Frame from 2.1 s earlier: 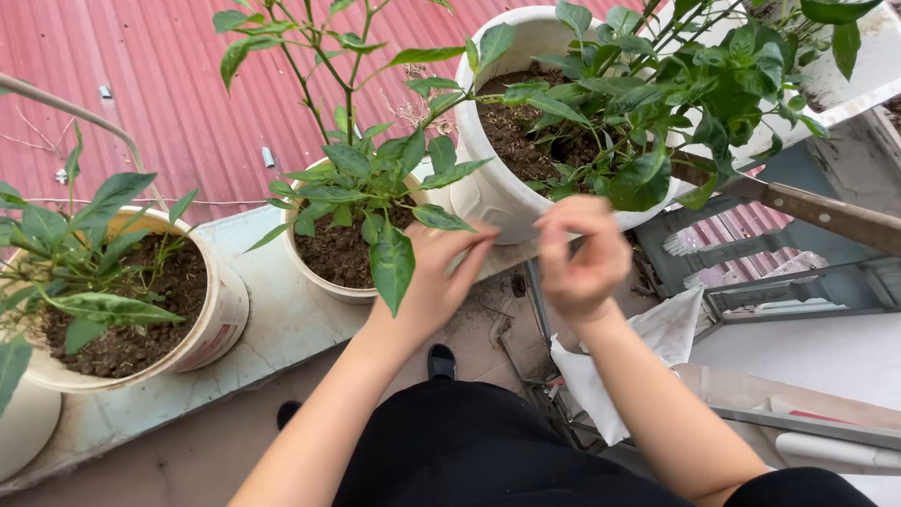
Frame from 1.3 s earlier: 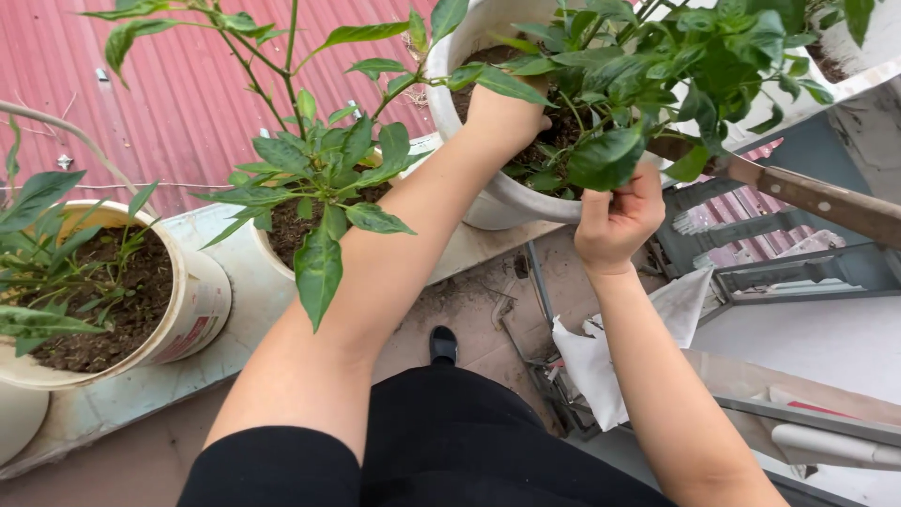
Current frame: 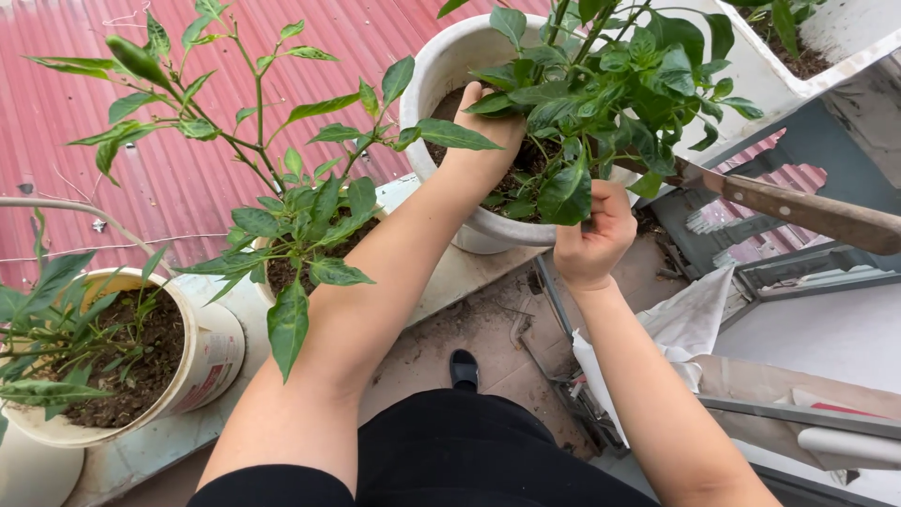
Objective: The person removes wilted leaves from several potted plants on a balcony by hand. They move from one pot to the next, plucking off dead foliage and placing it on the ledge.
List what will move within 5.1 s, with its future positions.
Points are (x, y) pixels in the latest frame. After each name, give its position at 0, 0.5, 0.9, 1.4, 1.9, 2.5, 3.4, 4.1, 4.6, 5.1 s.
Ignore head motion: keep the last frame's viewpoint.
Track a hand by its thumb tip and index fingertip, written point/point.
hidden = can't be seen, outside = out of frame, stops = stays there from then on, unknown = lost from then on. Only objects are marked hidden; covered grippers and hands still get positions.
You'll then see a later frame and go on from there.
bunch of wilted green leaves: hidden hidden hidden (404, 239) (385, 277) (445, 236) (467, 218) (457, 226) (454, 220) (446, 216)
left hand: (502, 112)/(511, 122) (505, 112)/(504, 131) (467, 109)/(463, 142) (380, 211)/(395, 205) (375, 232)/(389, 235) (446, 178)/(459, 184) (465, 157)/(475, 160) (453, 169)/(470, 169) (447, 164)/(462, 161) (437, 162)/(452, 156)
right hand: (571, 193)/(576, 198) (573, 197)/(576, 200) (566, 197)/(573, 200) (575, 201)/(576, 218) (608, 258)/(605, 265) (584, 206)/(593, 180) (545, 178)/(533, 168) (565, 111)/(541, 117) (524, 128)/(534, 130) (518, 126)/(515, 132)

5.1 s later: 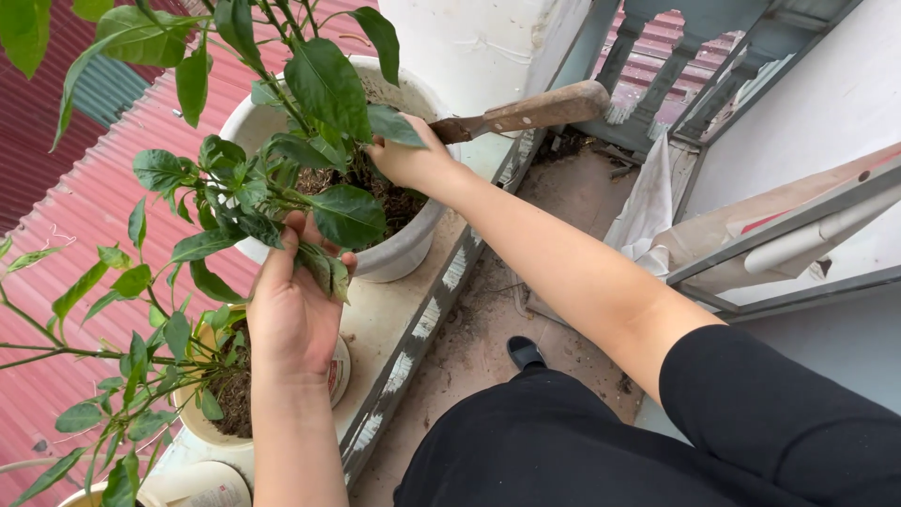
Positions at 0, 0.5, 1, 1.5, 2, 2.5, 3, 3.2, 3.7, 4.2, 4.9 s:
bunch of wilted green leaves: (325, 270) (327, 268) (338, 253) (341, 261) (340, 265) (335, 269) (379, 286) (355, 297) (298, 323) (297, 328) (286, 243)
left hand: (285, 233)/(298, 218) (290, 233)/(301, 219) (305, 213)/(314, 209) (304, 227)/(316, 215) (306, 225)/(320, 214) (302, 226)/(314, 219) (354, 269)/(365, 249) (373, 281)/(383, 271) (274, 315)/(294, 297) (256, 282)/(267, 274) (296, 161)/(292, 154)
right hand: (374, 145)/(377, 151) (380, 139)/(378, 151) (398, 85)/(395, 101) (377, 92)/(376, 102) (364, 91)/(368, 102) (353, 99)/(353, 85) (422, 202)/(402, 200) (368, 301)/(362, 298) (263, 394)/(267, 362) (302, 233)/(302, 157) (334, 228)/(320, 176)

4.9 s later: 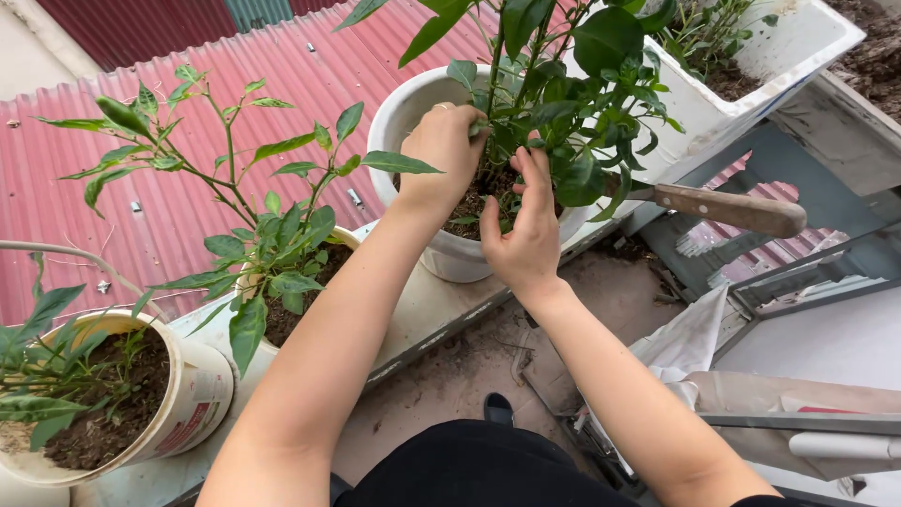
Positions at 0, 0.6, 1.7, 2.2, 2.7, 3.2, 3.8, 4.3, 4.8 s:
bunch of wilted green leaves: (440, 189) (462, 130) (487, 158) (478, 147) (467, 134) (455, 119) hidden hidden (475, 114)
left hand: (483, 130)/(481, 122) (479, 124)/(483, 129) (498, 137)/(490, 143) (480, 136)/(467, 146) (462, 134)/(458, 153) (471, 108)/(481, 114) (486, 146)/(490, 121) (499, 141)/(493, 128) (503, 102)/(506, 101)

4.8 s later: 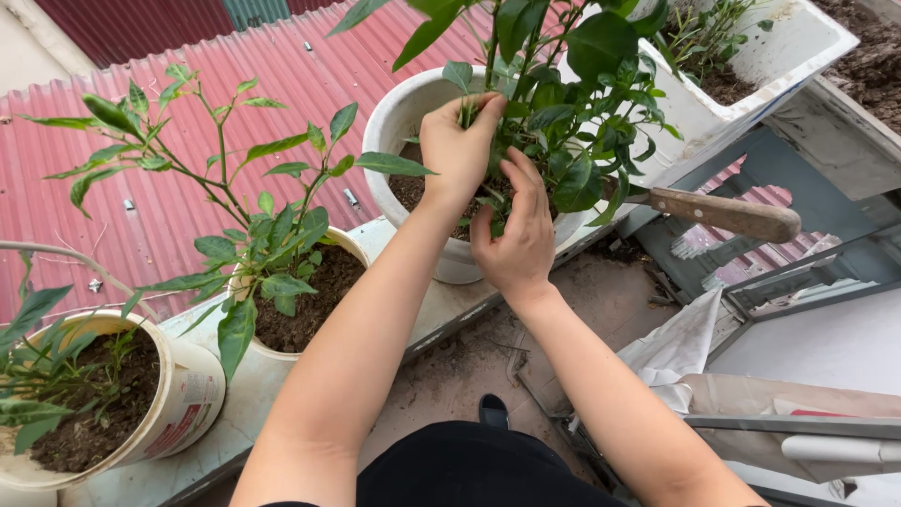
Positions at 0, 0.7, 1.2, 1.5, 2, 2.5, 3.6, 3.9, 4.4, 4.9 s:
bunch of wilted green leaves: (467, 114) (433, 145) (468, 147) (474, 143) (394, 102) hidden hidden hidden (434, 100) hidden
left hand: (496, 102)/(499, 101) (424, 109)/(437, 111) (471, 155)/(467, 160) (480, 149)/(477, 151) (392, 87)/(399, 91) (463, 154)/(455, 152) (445, 119)/(459, 119) (454, 137)/(454, 129) (440, 104)/(435, 102) (442, 226)/(446, 201)

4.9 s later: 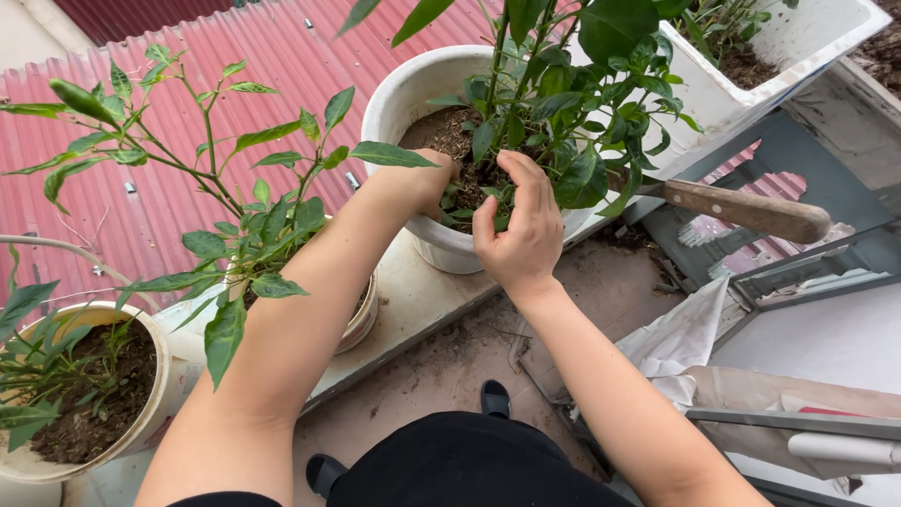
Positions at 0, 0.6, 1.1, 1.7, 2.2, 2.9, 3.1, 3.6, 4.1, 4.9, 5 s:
bunch of wilted green leaves: hidden hidden (448, 139) (441, 114) (465, 54) (422, 65) (412, 67) (389, 73) (390, 78) (433, 101) (434, 99)
left hand: (437, 217)/(442, 191) (442, 209)/(439, 190) (455, 157)/(441, 153) (449, 95)/(444, 104) (495, 54)/(484, 57) (429, 109)/(428, 118) (420, 90)/(421, 93) (432, 96)/(420, 107) (433, 107)/(420, 117) (427, 93)/(418, 107) (423, 89)/(423, 101)

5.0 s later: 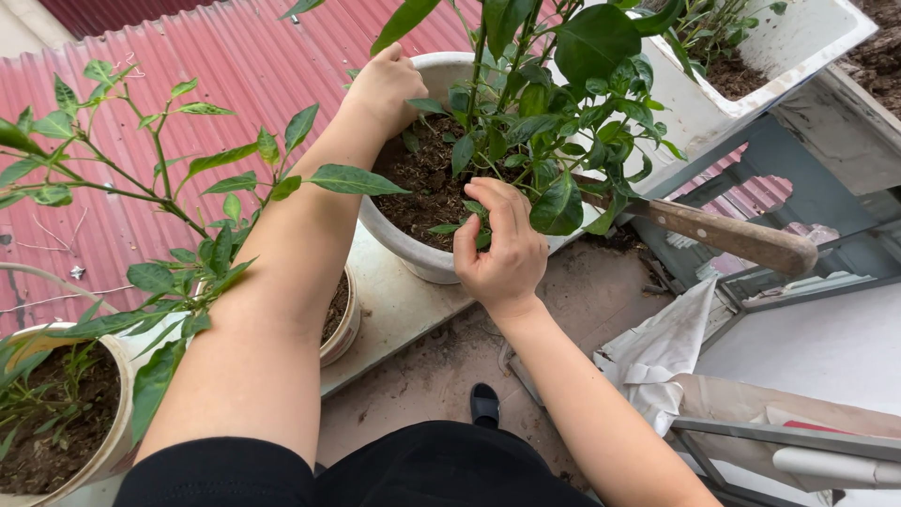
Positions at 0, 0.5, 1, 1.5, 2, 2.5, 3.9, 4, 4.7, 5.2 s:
bunch of wilted green leaves: (418, 108) (408, 117) (393, 129) (380, 189) (386, 209) (376, 242) (272, 376) (273, 372) (247, 369) hidden
left hand: (407, 99)/(406, 111) (411, 123)/(409, 139) (422, 147)/(421, 144) (435, 144)/(434, 144) (386, 144)/(398, 145) (375, 189)/(385, 188) (259, 347)/(249, 350) (257, 343)/(244, 344) (249, 374)/(244, 379) (253, 310)/(256, 306)
right hand: (479, 215)/(469, 188) (480, 218)/(471, 191) (480, 223)/(467, 197) (480, 223)/(467, 197) (481, 222)/(469, 198) (484, 220)/(471, 197) (483, 230)/(466, 216) (475, 244)/(459, 228) (373, 267)/(357, 273) (302, 267)/(299, 262)

